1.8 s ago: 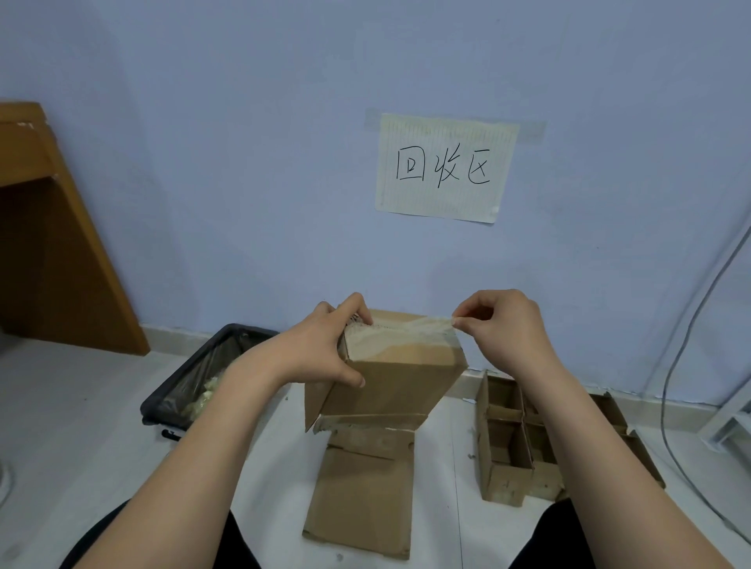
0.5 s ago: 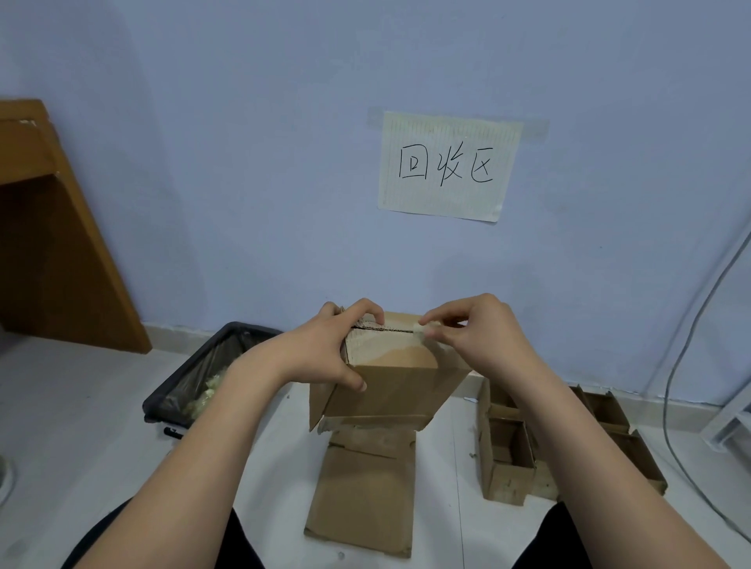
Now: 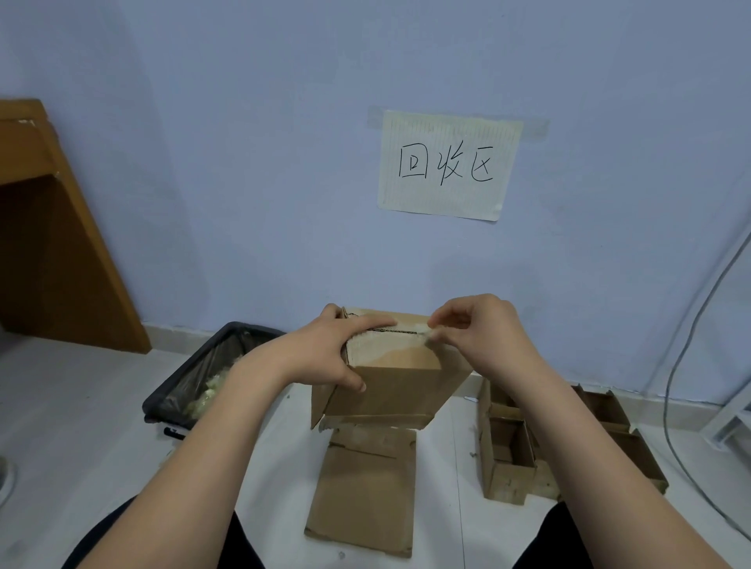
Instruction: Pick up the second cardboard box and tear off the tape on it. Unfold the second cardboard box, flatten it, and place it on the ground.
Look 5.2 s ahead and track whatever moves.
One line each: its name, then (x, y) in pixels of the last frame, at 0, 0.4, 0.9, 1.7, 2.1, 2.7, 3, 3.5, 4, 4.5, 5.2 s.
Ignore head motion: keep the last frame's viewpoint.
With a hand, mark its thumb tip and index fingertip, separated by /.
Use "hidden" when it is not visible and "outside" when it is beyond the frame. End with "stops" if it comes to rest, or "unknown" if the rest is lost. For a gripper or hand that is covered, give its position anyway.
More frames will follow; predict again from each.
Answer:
brown cardboard box: (388, 372) (374, 348) (381, 347) (367, 344) (349, 349) (344, 343) (343, 342) (343, 346) (338, 344) (259, 337) (170, 324)
strip of clear tape: (425, 332) (450, 308) (453, 315) (471, 303) (475, 290) (456, 304) (456, 298) (442, 304) (419, 312) (327, 321) hidden
left hand: (365, 384)/(397, 314) (343, 366)/(372, 302) (347, 367)/(378, 303) (339, 359)/(358, 298) (326, 357)/(340, 300) (323, 350)/(334, 291) (324, 350)/(334, 289) (325, 353)/(336, 291) (320, 349)/(330, 288) (248, 333)/(238, 286) (160, 343)/(135, 308)
right hand: (434, 331)/(428, 324) (472, 301)/(461, 303) (449, 312)/(457, 293) (491, 299)/(480, 304) (492, 294)/(490, 259) (456, 308)/(466, 284) (462, 299)/(449, 297) (446, 303)/(451, 285) (410, 320)/(424, 303) (324, 320)/(328, 328) (236, 396)/(235, 395)

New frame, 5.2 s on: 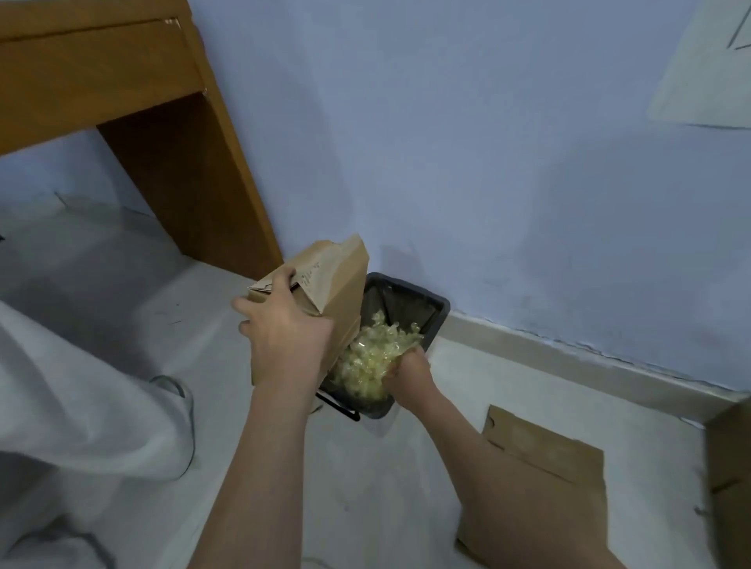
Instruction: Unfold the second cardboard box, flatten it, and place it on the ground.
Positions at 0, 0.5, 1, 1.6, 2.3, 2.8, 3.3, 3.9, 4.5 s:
brown cardboard box: (329, 293) (330, 298) (334, 301) (364, 300) hidden hidden hidden hidden hidden
left hand: (317, 319)/(289, 269) (321, 322)/(293, 270) (327, 325)/(298, 272) (357, 327)/(326, 268) outside outside/(692, 298) outside/(697, 258) outside (660, 322)/(567, 254)
right hand: (389, 376)/(389, 376) (384, 377)/(380, 368) (379, 378)/(380, 384) (445, 316)/(434, 341) outside outside outside (745, 407)/(720, 400) outside

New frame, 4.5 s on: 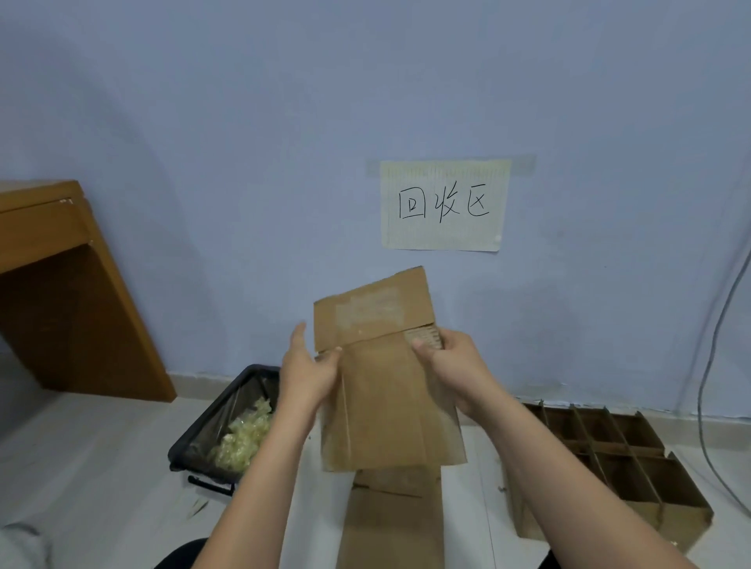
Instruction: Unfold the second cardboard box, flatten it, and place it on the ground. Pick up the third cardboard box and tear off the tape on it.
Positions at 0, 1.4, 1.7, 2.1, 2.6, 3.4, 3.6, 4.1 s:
brown cardboard box: (385, 375) (397, 497) (395, 513) (392, 513) (397, 506) (414, 497) stops
left hand: (339, 344)/(309, 322) (364, 497)/(367, 502) (356, 523)/(353, 524) (354, 528)/(350, 526) (359, 495)/(355, 482) (425, 360)/(418, 355) (470, 407)/(469, 398) (509, 498)/(518, 480)
right hand: (416, 340)/(407, 345) (440, 514)/(439, 514) (438, 528)/(435, 534) (435, 532)/(435, 533) (441, 512)/(445, 507) (545, 393)/(537, 386) (555, 433)/(546, 426) (541, 498)/(535, 494)

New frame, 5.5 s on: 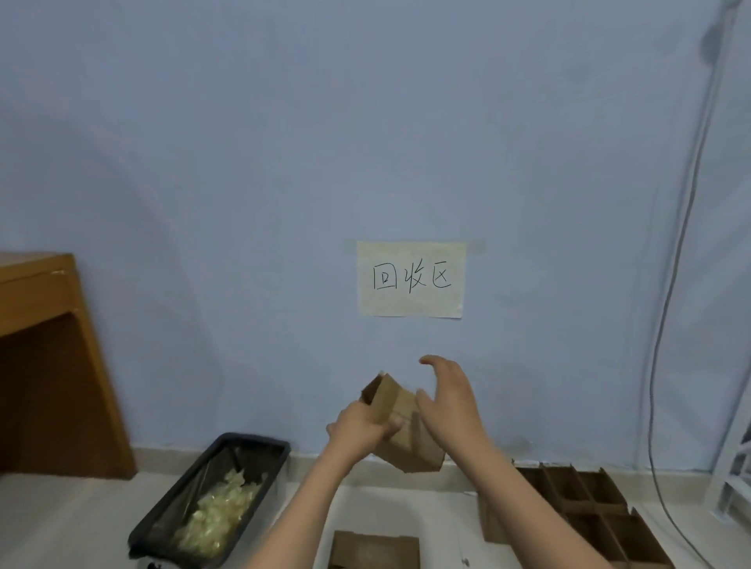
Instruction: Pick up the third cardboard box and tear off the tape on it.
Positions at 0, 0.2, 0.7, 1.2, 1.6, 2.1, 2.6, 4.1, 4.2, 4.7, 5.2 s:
brown cardboard box: (401, 425) (394, 421) (401, 429) (402, 433) (404, 439) (408, 436) (404, 438) (396, 440) (397, 442) (384, 436) (397, 437)
left hand: (407, 418)/(393, 424) (386, 418)/(382, 418) (408, 440)/(401, 428) (419, 439)/(409, 435) (419, 445)/(416, 441) (419, 440)/(413, 439) (422, 442)/(416, 443) (401, 440)/(393, 439) (399, 440)/(388, 443) (380, 440)/(371, 434) (399, 440)/(397, 438)
right hand: (421, 387)/(420, 359) (421, 411)/(434, 406) (439, 431)/(429, 409) (435, 441)/(444, 414) (436, 448)/(449, 425) (445, 429)/(459, 405) (440, 438)/(451, 421) (442, 445)/(445, 458) (445, 445)/(450, 455) (453, 436)/(455, 442) (423, 435)/(438, 447)

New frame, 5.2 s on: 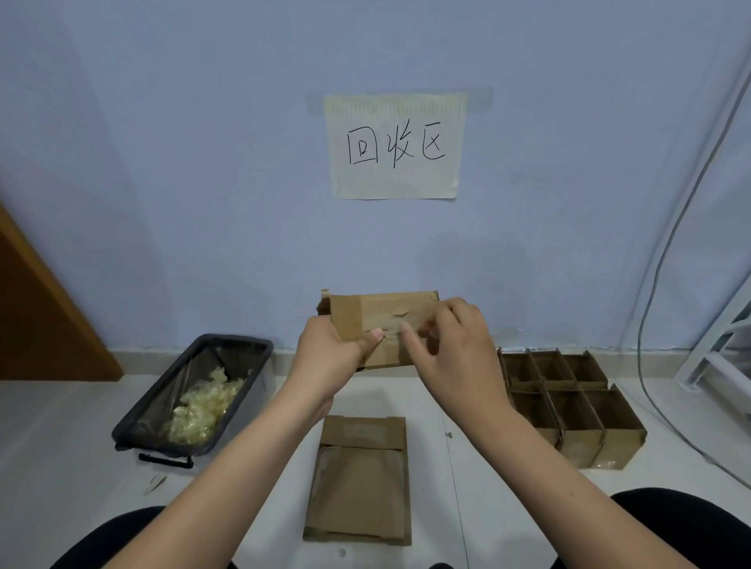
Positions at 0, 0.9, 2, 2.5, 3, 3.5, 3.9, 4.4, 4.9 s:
brown cardboard box: (378, 328) (373, 343) (366, 335) (370, 335) (373, 341) (381, 406) (388, 397) (400, 397) (387, 395)
strip of clear tape: (401, 327) (394, 339) (399, 333) (409, 332) (430, 335) (402, 355) (428, 345) (419, 340) (413, 350)
left hand: (378, 331)/(377, 329) (380, 337)/(362, 345) (359, 331)/(346, 332) (376, 331)/(351, 338) (366, 336)/(354, 331) (418, 405)/(411, 318) (406, 370)/(386, 321) (416, 385)/(417, 321) (401, 391)/(406, 336)
right hand: (407, 323)/(425, 336) (403, 336)/(411, 334) (461, 307)/(458, 311) (414, 324)/(418, 336) (437, 324)/(429, 325) (411, 336)/(404, 346) (445, 326)/(437, 335) (429, 311)/(416, 309) (427, 352)/(410, 344)

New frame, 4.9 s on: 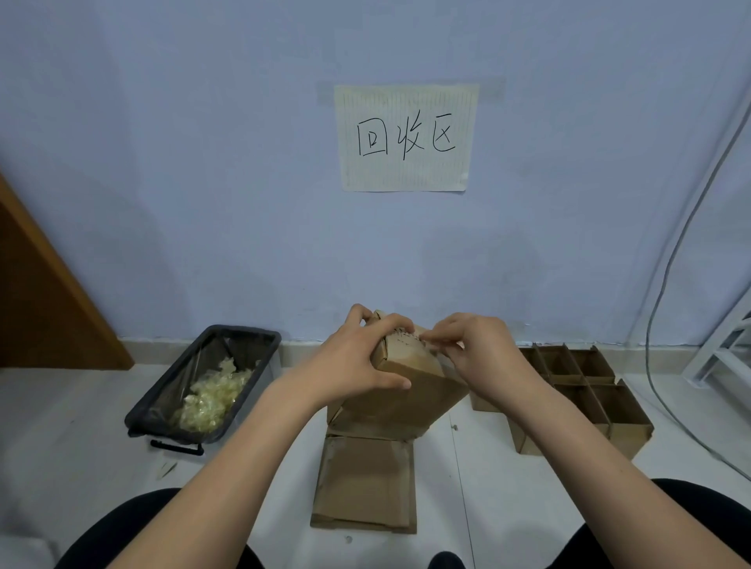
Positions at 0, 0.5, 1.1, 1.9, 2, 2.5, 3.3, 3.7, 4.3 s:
brown cardboard box: (397, 385) (390, 387) (398, 389) (392, 368) (391, 378) (391, 391) (382, 404) (384, 404) (417, 405)
strip of clear tape: (422, 341) (423, 353) (432, 351) (461, 324) (456, 333) (449, 353) (425, 379) (429, 375) (430, 350)
left hand: (411, 381)/(416, 327) (402, 386)/(408, 334) (405, 383)/(404, 333) (381, 380)/(377, 326) (380, 386)/(386, 326) (376, 402)/(377, 332) (367, 417)/(375, 357) (371, 413)/(393, 342) (408, 408)/(414, 328)
right hand: (437, 343)/(419, 336) (427, 349)/(415, 345) (430, 342)/(423, 344) (485, 316)/(468, 300) (475, 329)/(442, 310) (438, 349)/(440, 346) (427, 376)/(434, 372) (433, 375)/(425, 374) (423, 339)/(422, 335)

